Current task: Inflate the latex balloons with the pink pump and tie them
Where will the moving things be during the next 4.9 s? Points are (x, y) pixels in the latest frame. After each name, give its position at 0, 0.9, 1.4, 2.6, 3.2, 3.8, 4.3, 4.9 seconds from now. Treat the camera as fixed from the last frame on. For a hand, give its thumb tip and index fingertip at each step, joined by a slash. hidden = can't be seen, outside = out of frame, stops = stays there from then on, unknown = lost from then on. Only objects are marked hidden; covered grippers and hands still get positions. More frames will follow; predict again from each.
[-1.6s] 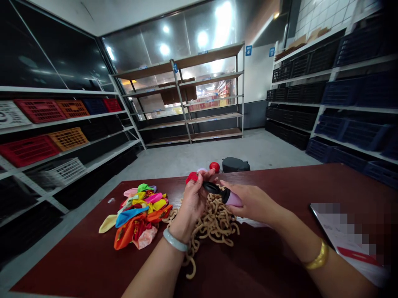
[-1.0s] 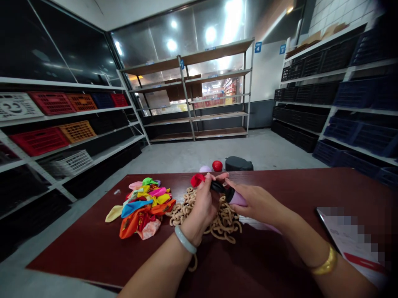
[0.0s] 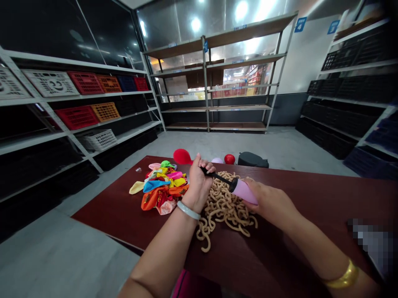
red latex balloon: (182, 156) (194, 165) (164, 154) (163, 154) (192, 164) (161, 155) (191, 166) (160, 151)
pink hand pump with black nozzle: (245, 191) (248, 194) (255, 189) (257, 191) (250, 194) (260, 188) (250, 193) (251, 190)
left hand: (202, 152)/(201, 166) (219, 161)/(221, 175) (190, 148)/(189, 160) (189, 148)/(188, 161) (222, 162)/(223, 176) (191, 148)/(191, 162) (220, 162)/(222, 176) (188, 147)/(187, 160)
right hand: (244, 200)/(242, 180) (244, 200)/(244, 183) (251, 198)/(250, 181) (253, 198)/(253, 184) (244, 199)/(247, 184) (256, 193)/(261, 184) (248, 197)/(251, 184) (249, 197)/(250, 180)

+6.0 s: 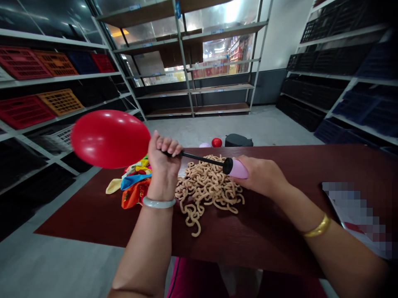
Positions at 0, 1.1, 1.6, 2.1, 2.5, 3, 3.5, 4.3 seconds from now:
red latex balloon: (111, 139) (121, 138) (138, 142) (161, 141) (111, 137) (158, 144) (133, 142) (168, 151)
left hand: (163, 131)/(163, 148) (170, 132)/(170, 149) (183, 136)/(185, 153) (199, 140)/(201, 156) (165, 131)/(166, 148) (203, 145)/(208, 161) (180, 137)/(181, 151) (206, 148)/(207, 161)

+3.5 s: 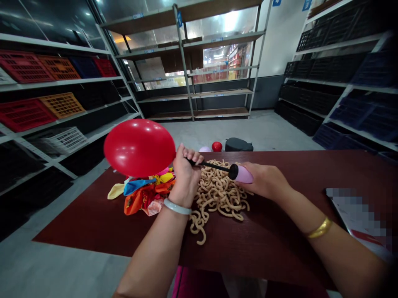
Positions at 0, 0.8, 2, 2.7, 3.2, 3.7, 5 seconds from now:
red latex balloon: (139, 148) (173, 157) (157, 154) (116, 145) (162, 144) (141, 135) (138, 138)
left hand: (185, 143)/(186, 157) (211, 154)/(212, 167) (210, 149)/(214, 167) (170, 140)/(173, 155) (209, 150)/(213, 167) (183, 142)/(183, 156) (176, 141)/(176, 155)

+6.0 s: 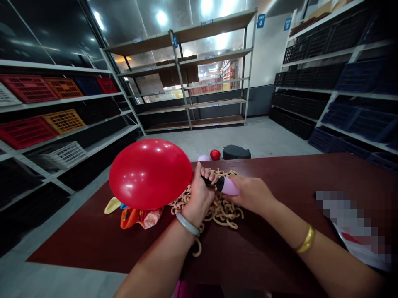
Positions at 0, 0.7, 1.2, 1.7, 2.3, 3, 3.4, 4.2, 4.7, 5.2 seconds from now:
red latex balloon: (151, 174) (115, 174) (148, 164) (132, 162) (166, 161) (154, 161) (147, 157) (142, 155) (236, 151) (284, 124)
pink hand pump with black nozzle: (231, 187) (236, 184) (231, 187) (236, 184) (234, 187) (233, 192) (232, 195) (259, 178) (230, 193) (230, 193)
left hand: (200, 161)/(203, 175) (179, 155)/(182, 169) (204, 162)/(206, 177) (171, 153)/(171, 166) (204, 161)/(206, 175) (198, 161)/(200, 173) (194, 159)/(196, 173) (193, 157)/(196, 174) unknown
right hand: (227, 194)/(229, 181) (233, 190)/(236, 176) (228, 193)/(229, 179) (233, 191)/(234, 177) (229, 193)/(230, 177) (228, 196)/(218, 178) (227, 198)/(217, 179) (257, 183)/(257, 171) (227, 188)/(219, 175) (238, 178)/(231, 170)

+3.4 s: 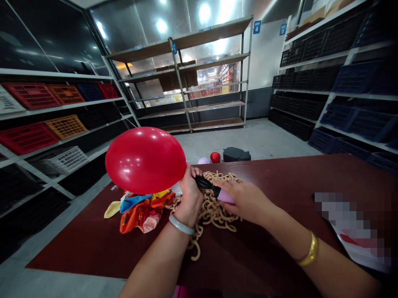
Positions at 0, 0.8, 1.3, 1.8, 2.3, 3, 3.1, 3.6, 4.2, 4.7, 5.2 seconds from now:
red latex balloon: (146, 161) (141, 159) (233, 154) (277, 127) (198, 129) (175, 147) (178, 144) (167, 144) (175, 140) (193, 144) (196, 150)
pink hand pump with black nozzle: (228, 197) (256, 181) (272, 191) stops
beige curved balloon clip: hidden hidden hidden hidden hidden hidden (212, 159) (208, 161) (201, 165) (199, 166) (196, 167)
right hand: (225, 201)/(215, 182) (255, 186)/(256, 174) (225, 190)/(217, 178) (235, 180)/(228, 173) (206, 158)/(204, 162) unknown

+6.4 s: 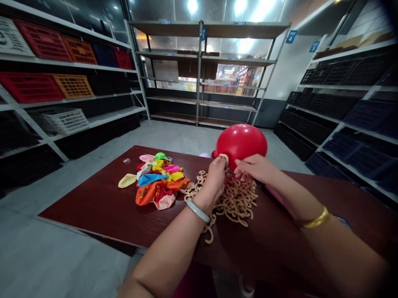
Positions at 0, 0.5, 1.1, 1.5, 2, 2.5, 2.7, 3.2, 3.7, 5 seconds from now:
red latex balloon: (241, 145) (276, 134) (240, 131) (244, 138) (245, 133) (251, 129) (249, 130) (244, 123) (246, 126) (236, 129)
beige curved balloon clip: (225, 158) (227, 160) (229, 162) (239, 168) (244, 172) (246, 171) (246, 169) (246, 170) (248, 172) (235, 150)
left hand: (229, 156)/(227, 164) (235, 163)/(229, 166) (231, 160)/(230, 167) (237, 164)/(238, 171) (242, 169)/(242, 171) (247, 169)/(247, 172) (246, 169)/(246, 173) (245, 169)/(247, 171) (249, 171)/(248, 174) (233, 166)/(234, 163)

